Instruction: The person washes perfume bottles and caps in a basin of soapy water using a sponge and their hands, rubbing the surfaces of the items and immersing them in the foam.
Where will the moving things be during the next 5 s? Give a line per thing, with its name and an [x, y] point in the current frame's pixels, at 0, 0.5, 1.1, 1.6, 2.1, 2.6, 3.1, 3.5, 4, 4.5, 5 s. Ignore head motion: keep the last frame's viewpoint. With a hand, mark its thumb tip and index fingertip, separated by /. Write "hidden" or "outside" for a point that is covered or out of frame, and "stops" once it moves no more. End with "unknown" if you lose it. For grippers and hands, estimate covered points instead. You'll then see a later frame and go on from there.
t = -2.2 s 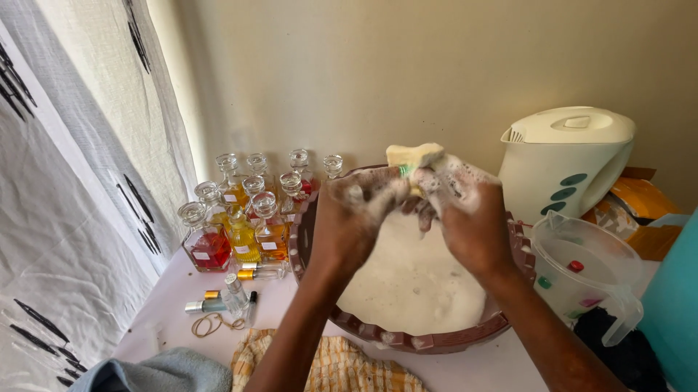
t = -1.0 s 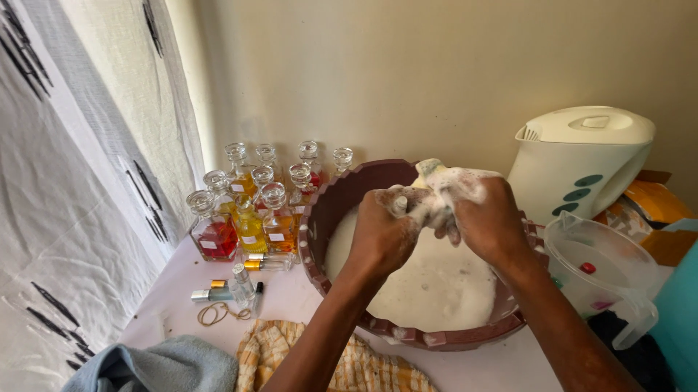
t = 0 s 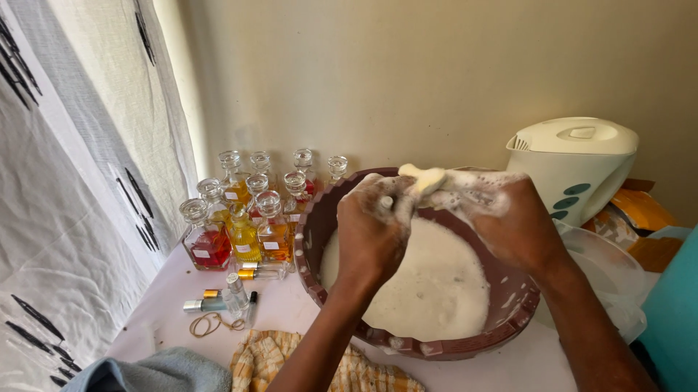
yellow and green sponge: [423, 180] [418, 171] [407, 174] [407, 170] [408, 164] [428, 177] [408, 291] stops
small green perfume bottle: [395, 196] [405, 197] [389, 191] [385, 191] [386, 189] [389, 179] [370, 199] [396, 195] [410, 195] [385, 179] hidden
left hand: [419, 191]/[415, 188] [413, 204]/[420, 198] [403, 197]/[410, 188] [396, 160]/[406, 175] [400, 170]/[408, 172] [389, 155]/[387, 172] [361, 165]/[377, 164] [399, 171]/[407, 171] [405, 163]/[408, 197] [381, 161]/[389, 191] [390, 177]/[386, 201]
right hand: [457, 198]/[446, 199] [446, 203]/[434, 204] [457, 209]/[451, 219] [422, 196]/[425, 181] [419, 191]/[433, 194] [429, 194]/[431, 169] [422, 213]/[414, 203] [398, 199]/[397, 193] [418, 210]/[415, 180] [398, 224]/[385, 203] [396, 281]/[389, 275]

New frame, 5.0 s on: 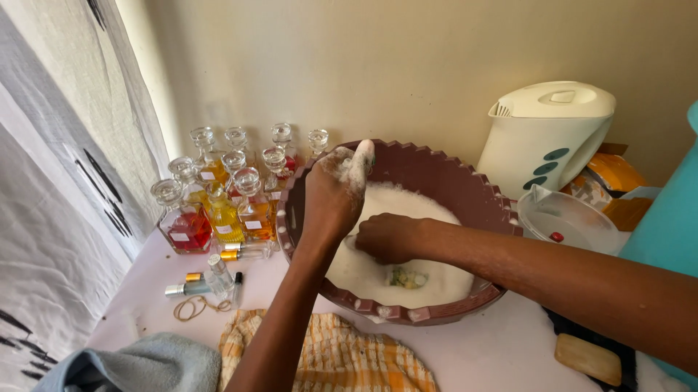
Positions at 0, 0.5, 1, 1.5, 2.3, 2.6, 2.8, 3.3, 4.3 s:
left hand: [372, 150]/[369, 176] [371, 156]/[367, 176] [375, 159]/[370, 177] [377, 165]/[370, 180] [378, 162]/[377, 183] [384, 171]/[377, 188] [384, 167]/[378, 186] [389, 166]/[381, 191] [390, 161]/[379, 173]
right hand: [382, 257]/[375, 251] [379, 270]/[369, 261] [405, 254]/[394, 249] [441, 274]/[428, 267] [415, 293]/[357, 265] [363, 278]/[367, 278] [368, 276]/[364, 275] [414, 282]/[394, 293] [371, 236]/[361, 231]

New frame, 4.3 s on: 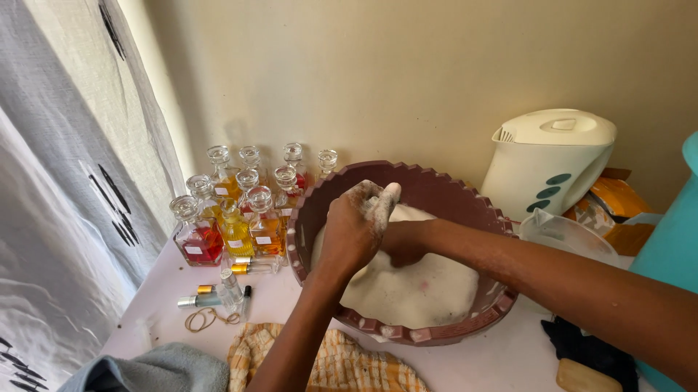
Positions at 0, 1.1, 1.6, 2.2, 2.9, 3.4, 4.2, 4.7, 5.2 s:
small green perfume bottle: hidden hidden hidden hidden hidden hidden [389, 186] [389, 179] [370, 185]
left hand: [399, 190]/[388, 200] [399, 196]/[388, 203] [400, 197]/[389, 203] [400, 199]/[393, 206] [403, 199]/[396, 205] [398, 191]/[392, 205] [385, 168]/[401, 190] [380, 176]/[393, 172] [365, 172]/[376, 173]
right hand: [378, 259]/[368, 252] [391, 267]/[384, 260] [395, 268]/[396, 264] [376, 264]/[381, 264] [369, 261]/[367, 252] [420, 245]/[412, 237] [397, 281]/[385, 280] [376, 239]/[373, 238] [382, 237]/[366, 230]

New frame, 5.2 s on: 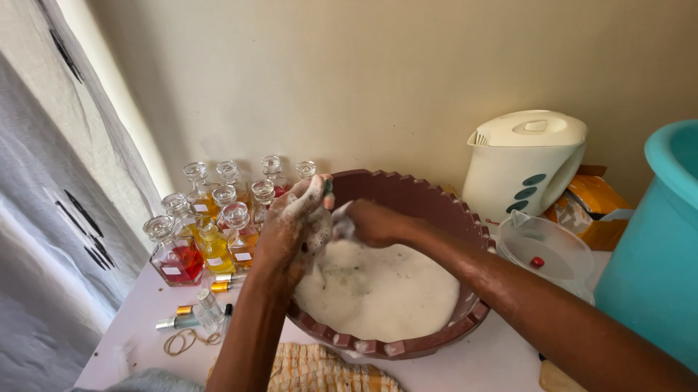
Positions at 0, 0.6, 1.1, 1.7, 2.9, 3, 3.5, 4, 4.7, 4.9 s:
small green perfume bottle: [326, 191] [314, 195] [312, 199] hidden hidden hidden hidden hidden hidden hidden
small wire bottle brush: [341, 216] [337, 189] [335, 197] [341, 195] [350, 199] [351, 201] [347, 204] [370, 203] [376, 195] [348, 194]
left hand: [318, 178]/[333, 179] [308, 176]/[322, 182] [318, 180]/[333, 192] [334, 180]/[343, 206] [340, 207]/[337, 220] [340, 209]/[337, 217] [337, 189]/[340, 223] [357, 200]/[330, 211] [362, 174]/[351, 214] [328, 177]/[324, 209]
right hand: [348, 240]/[334, 234] [361, 189]/[355, 184] [353, 197]/[348, 195] [345, 195]/[345, 192] [360, 192]/[365, 206] [365, 208]/[377, 217] [355, 214]/[348, 187] [375, 188]/[373, 189] [370, 179]/[372, 187] [357, 210]/[375, 231]

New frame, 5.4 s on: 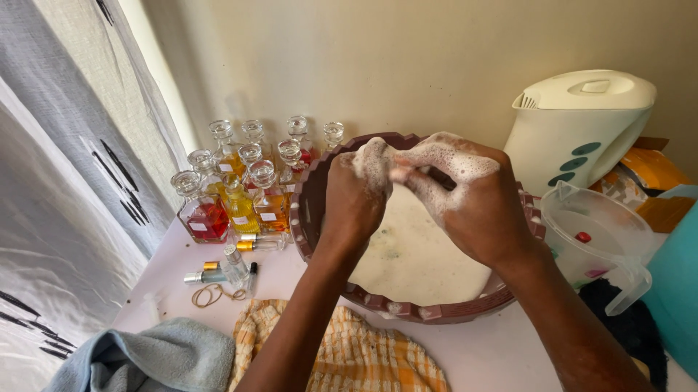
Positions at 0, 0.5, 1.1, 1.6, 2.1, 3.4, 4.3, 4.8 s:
small wire bottle brush: [393, 161] [392, 157] [390, 165] [397, 171] [387, 193] [408, 178] [399, 170] [389, 170]
left hand: [382, 163]/[379, 182] [379, 146]/[367, 175] [380, 156]/[367, 188] [386, 158]/[357, 188] [361, 150]/[356, 193] [391, 155]/[371, 200] [381, 151]/[378, 199] [375, 138]/[367, 185]
right hand: [391, 172]/[401, 164] [396, 170]/[397, 147] [399, 168]/[395, 164] [397, 173]/[398, 167] [399, 217]/[421, 230] [416, 159]/[425, 134] [398, 181]/[406, 184] [390, 177]/[393, 170]

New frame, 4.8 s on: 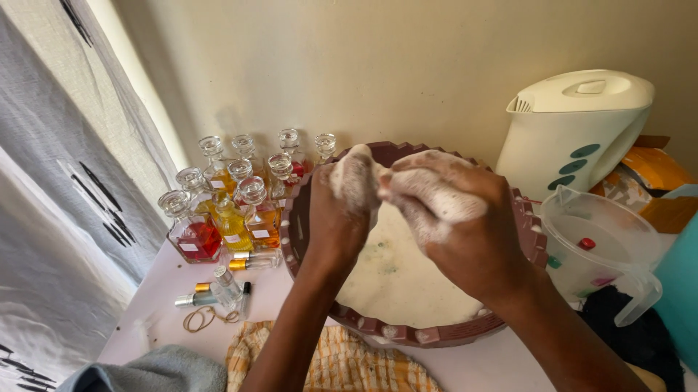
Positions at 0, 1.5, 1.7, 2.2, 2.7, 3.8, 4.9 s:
small wire bottle brush: [382, 180] [395, 176] [400, 179] [387, 186] [386, 184] [384, 187] [404, 148]
left hand: [367, 148]/[361, 195] [385, 169]/[388, 190] [382, 184]/[366, 199] [367, 182]/[374, 181] [372, 171]/[360, 198] [370, 159]/[361, 198] [316, 139]/[313, 181]
right hand: [383, 187]/[385, 180] [403, 173]/[402, 181] [399, 192]/[396, 177] [384, 188]/[387, 203] [422, 189]/[407, 181] [395, 197]/[393, 194] [458, 162]/[454, 172]

